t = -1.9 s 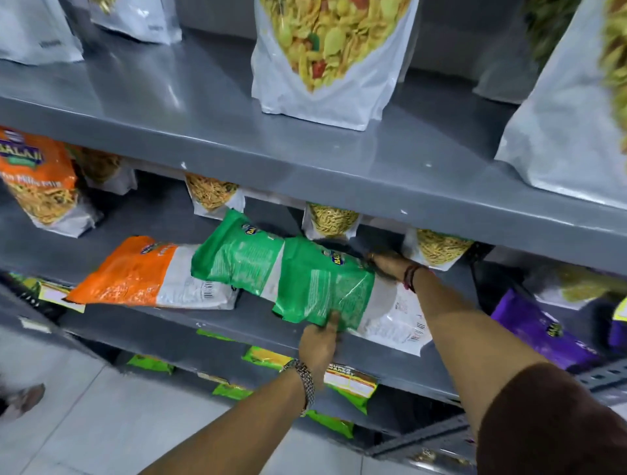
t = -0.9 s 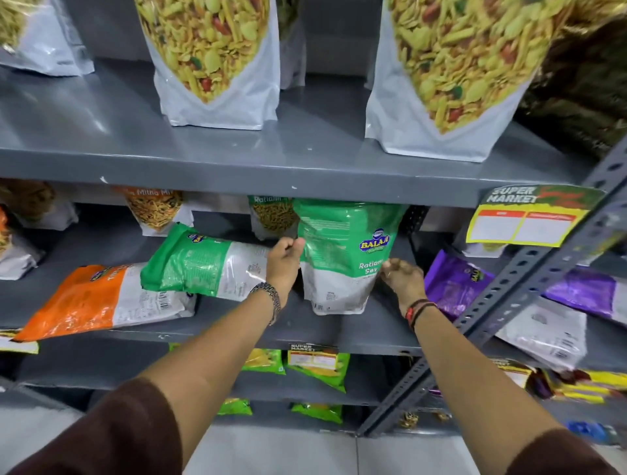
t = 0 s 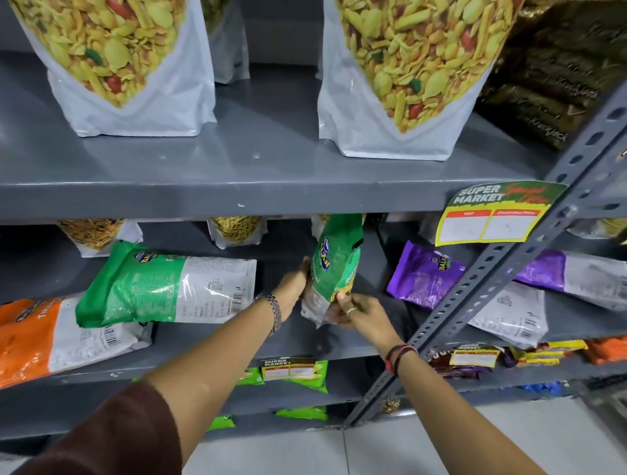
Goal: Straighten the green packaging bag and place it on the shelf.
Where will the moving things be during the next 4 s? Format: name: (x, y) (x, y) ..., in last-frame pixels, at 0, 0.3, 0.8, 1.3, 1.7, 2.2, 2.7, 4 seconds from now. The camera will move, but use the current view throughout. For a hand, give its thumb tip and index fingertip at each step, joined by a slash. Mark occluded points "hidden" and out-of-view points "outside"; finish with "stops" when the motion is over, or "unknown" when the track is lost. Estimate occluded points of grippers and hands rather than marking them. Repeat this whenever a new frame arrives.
green Balaji Ratlami Sev bag: (333, 266) (333, 265) (339, 257) (351, 251) (365, 252) stops
green Balaji Ratlami Sev bag: (168, 287) (168, 287) (168, 287) (168, 287) (168, 287) (183, 288) (182, 274) (214, 269)
left hand: (311, 255)/(317, 272) (311, 305)/(319, 311) (332, 300)/(328, 294) (303, 315)/(302, 312) (197, 326)/(203, 324) (181, 321)/(184, 324) (151, 290)/(146, 300) (180, 261)/(204, 275)
right hand: (336, 294)/(333, 311) (377, 250)/(366, 258) (375, 259)/(364, 271) (363, 307)/(355, 306) (262, 271)/(253, 268) (197, 250)/(209, 259) (256, 264)/(238, 261) (235, 286)/(223, 313)

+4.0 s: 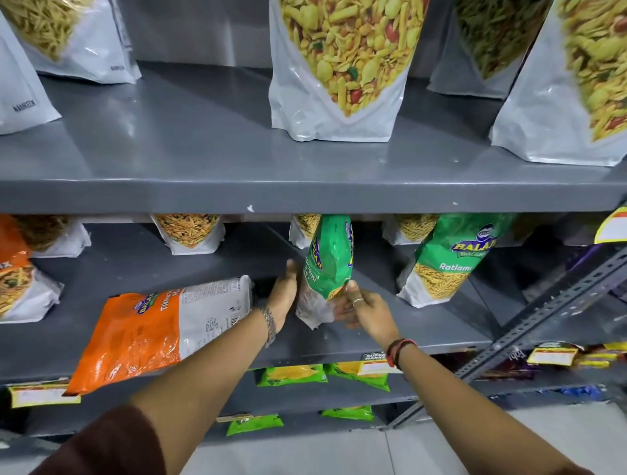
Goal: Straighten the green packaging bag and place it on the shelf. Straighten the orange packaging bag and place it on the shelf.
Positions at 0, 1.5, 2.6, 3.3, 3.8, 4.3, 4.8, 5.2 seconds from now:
green Balaji Ratlami Sev bag: (326, 266) (334, 250) stops
orange Balaji Tikha Mitha Mix bag: (167, 325) (167, 325) (129, 283) (171, 264) (164, 267) (162, 265) (172, 264) (175, 259)
left hand: (293, 258)/(304, 273) (245, 343)/(261, 345) (74, 273)/(86, 279) (132, 278)/(152, 289) (148, 258)/(166, 268) (141, 313)/(144, 288) (162, 293)/(157, 262) (118, 325)/(113, 295)
right hand: (349, 282)/(337, 308) (272, 289)/(263, 293) (214, 273)/(191, 270) (218, 266)/(206, 275) (155, 310)/(153, 309) (204, 267)/(215, 239) (200, 285)/(220, 256) (196, 322)/(188, 323)

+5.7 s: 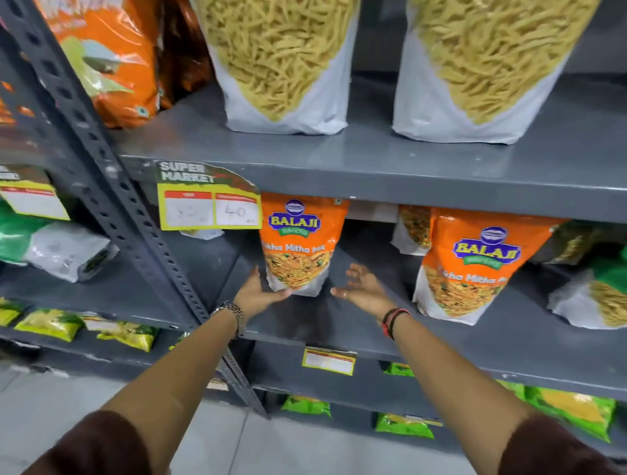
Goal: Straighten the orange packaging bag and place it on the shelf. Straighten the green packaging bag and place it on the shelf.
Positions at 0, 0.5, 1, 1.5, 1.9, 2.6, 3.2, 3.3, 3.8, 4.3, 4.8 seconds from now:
green Balaji Ratlami Sev bag: outside outside outside outside outside outside outside outside outside outside (616, 282)
orange Balaji Tikha Mitha Mix bag: (477, 264) (477, 264) (477, 264) (477, 264) (471, 262) (458, 263) (449, 262) stops
orange Balaji Tikha Mitha Mix bag: (299, 243) (297, 247) (297, 248) (284, 246) (284, 246) (284, 246) (284, 246) (284, 246) (284, 246) (284, 246) hidden
left hand: (290, 294)/(268, 268) (287, 280)/(275, 256) (283, 293)/(269, 272) (346, 325)/(338, 311) (457, 314)/(416, 275) (443, 312)/(410, 278) (576, 335)/(541, 310) (601, 324)/(554, 290) outside/(603, 278) (626, 324)/(576, 305) outside
right hand: (330, 291)/(350, 268) (301, 280)/(321, 262) (305, 289)/(326, 267) (463, 326)/(482, 316) (478, 312)/(499, 284) (462, 312)/(473, 290) outside outside outside outside outside

